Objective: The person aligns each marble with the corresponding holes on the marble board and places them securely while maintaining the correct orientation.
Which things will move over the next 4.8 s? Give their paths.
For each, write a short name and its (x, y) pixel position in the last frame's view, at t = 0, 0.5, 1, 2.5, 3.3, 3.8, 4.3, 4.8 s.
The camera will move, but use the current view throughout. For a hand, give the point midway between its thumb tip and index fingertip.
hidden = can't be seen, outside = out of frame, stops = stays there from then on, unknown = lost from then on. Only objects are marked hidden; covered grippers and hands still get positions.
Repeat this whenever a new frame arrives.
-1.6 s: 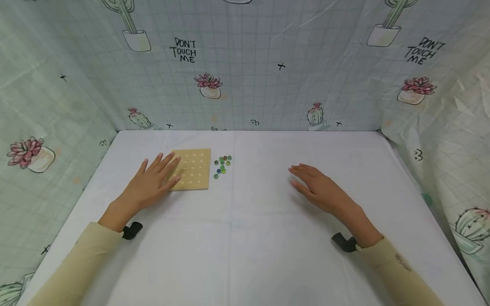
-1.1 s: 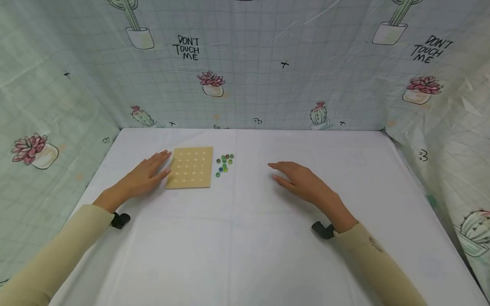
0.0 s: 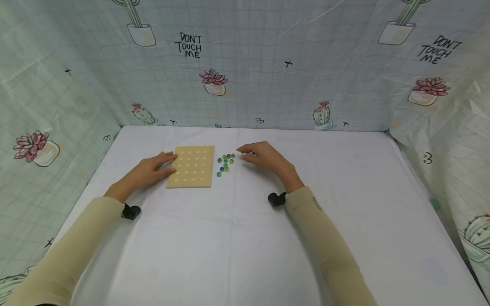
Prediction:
green glass marble: (234, 156) (234, 156) (232, 155) (225, 151) (209, 151) (197, 151) (186, 151) (179, 151)
right hand: (238, 155) (233, 151) (231, 156) (224, 153) (206, 153) (194, 152) (183, 152) (175, 149)

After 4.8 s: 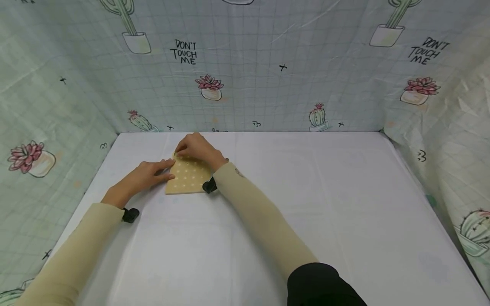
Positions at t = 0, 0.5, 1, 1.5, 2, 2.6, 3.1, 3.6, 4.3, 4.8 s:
right hand: (173, 154) (171, 154) (174, 156) (186, 153) (216, 155) (229, 165) (229, 167) (227, 167) (229, 166) (230, 162)

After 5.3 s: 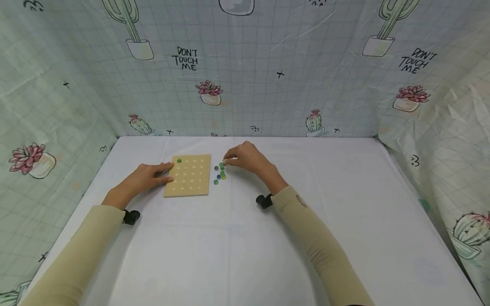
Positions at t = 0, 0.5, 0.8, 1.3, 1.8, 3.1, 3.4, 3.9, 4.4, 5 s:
yellow-green glass marble: (225, 162) (215, 161) (211, 160) (204, 160) (196, 159) (187, 158) stops
right hand: (223, 163) (213, 162) (209, 162) (201, 161) (193, 160) (184, 157) (183, 158) (183, 158) (183, 157) (204, 157)

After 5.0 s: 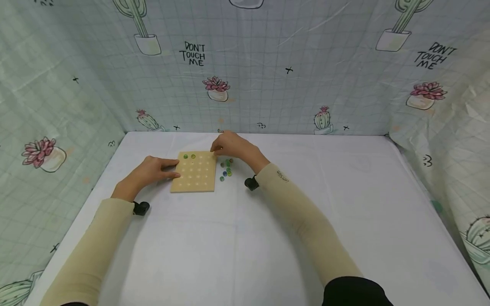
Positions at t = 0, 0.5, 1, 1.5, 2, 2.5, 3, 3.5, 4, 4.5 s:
dark red glass marble: (231, 161) (231, 161) (231, 161) (232, 161) (231, 161) (232, 160) (233, 156) (232, 156) (228, 157) (218, 156)
right hand: (210, 154) (227, 159) (229, 163) (229, 163) (229, 162) (230, 161) (231, 158) (230, 157) (227, 158) (216, 158)

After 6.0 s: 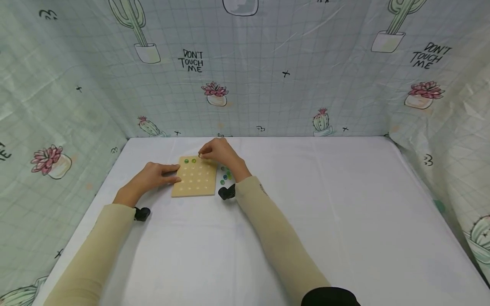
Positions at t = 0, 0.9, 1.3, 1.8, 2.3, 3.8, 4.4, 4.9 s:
right hand: (197, 155) (197, 159) (197, 159) (198, 160) (201, 160) (230, 171) (230, 179) (228, 179)

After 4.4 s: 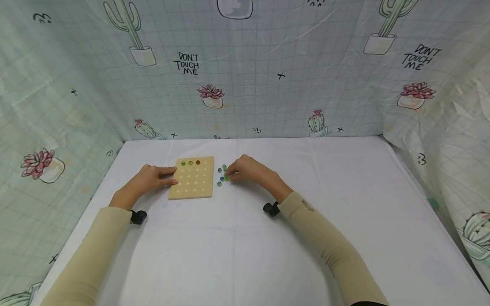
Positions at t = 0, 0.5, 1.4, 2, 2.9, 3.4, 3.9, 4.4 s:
lime green glass marble: (227, 178) (226, 178) (227, 178) (229, 176) (225, 172) (222, 170) (220, 168) (214, 166)
right hand: (226, 180) (225, 180) (225, 180) (227, 177) (224, 173) (221, 171) (218, 170) (212, 168)

